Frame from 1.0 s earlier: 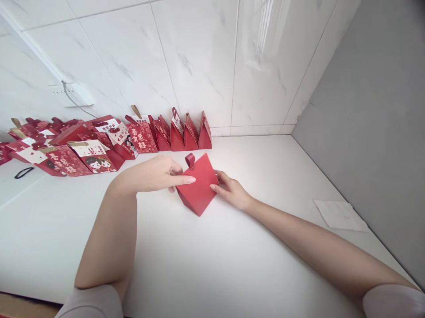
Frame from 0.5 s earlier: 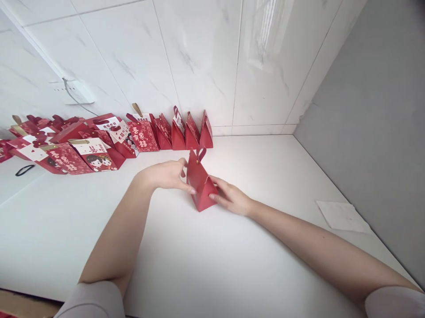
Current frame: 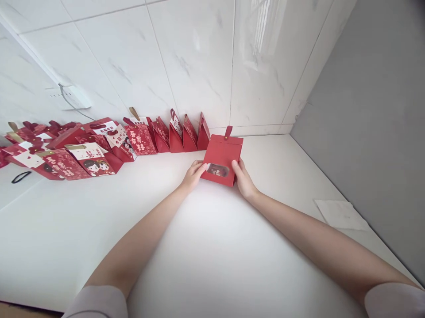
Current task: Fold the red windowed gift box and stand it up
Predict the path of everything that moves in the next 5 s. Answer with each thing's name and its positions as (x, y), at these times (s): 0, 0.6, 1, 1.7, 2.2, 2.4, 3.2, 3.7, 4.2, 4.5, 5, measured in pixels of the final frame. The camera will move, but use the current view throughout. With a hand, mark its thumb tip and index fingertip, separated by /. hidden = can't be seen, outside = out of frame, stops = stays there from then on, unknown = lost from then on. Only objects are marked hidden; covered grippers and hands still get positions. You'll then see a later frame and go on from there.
red windowed gift box: (221, 160) (210, 155) (212, 156) (220, 158) (217, 154) (215, 158) (212, 165) (213, 166) (213, 175) stops
left hand: (207, 164)/(211, 166) (198, 161)/(205, 161) (198, 162)/(204, 158) (207, 168)/(206, 158) (207, 169)/(201, 165) (210, 172)/(199, 165) (211, 179)/(200, 157) (210, 180)/(199, 157) (214, 190)/(200, 157) stops
right hand: (233, 163)/(229, 153) (219, 176)/(227, 153) (219, 179)/(223, 155) (232, 161)/(230, 164) (228, 167)/(233, 154) (224, 171)/(235, 150) (219, 180)/(230, 150) (218, 181)/(228, 154) (216, 190)/(217, 164) (216, 189)/(214, 171) (217, 188)/(213, 171)

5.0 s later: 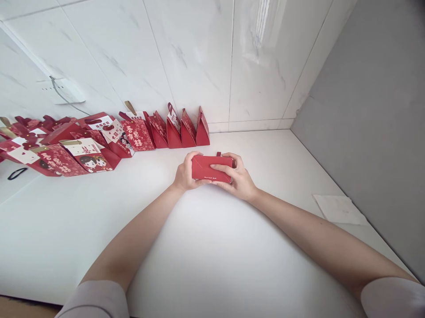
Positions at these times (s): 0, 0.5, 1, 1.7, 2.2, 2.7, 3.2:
red windowed gift box: (212, 169) (218, 154) (220, 147) (212, 153) stops
left hand: (212, 183)/(198, 153) (215, 175)/(213, 163) (215, 178)/(213, 168) (205, 162)/(205, 155) (205, 162)/(205, 154) (205, 162)/(205, 153) (216, 176)/(213, 157)
right hand: (215, 183)/(212, 167) (234, 155)/(228, 151) (228, 159)/(235, 144) (222, 165)/(226, 147) (221, 165)/(227, 146) (221, 165)/(226, 147) (220, 167)/(224, 150)

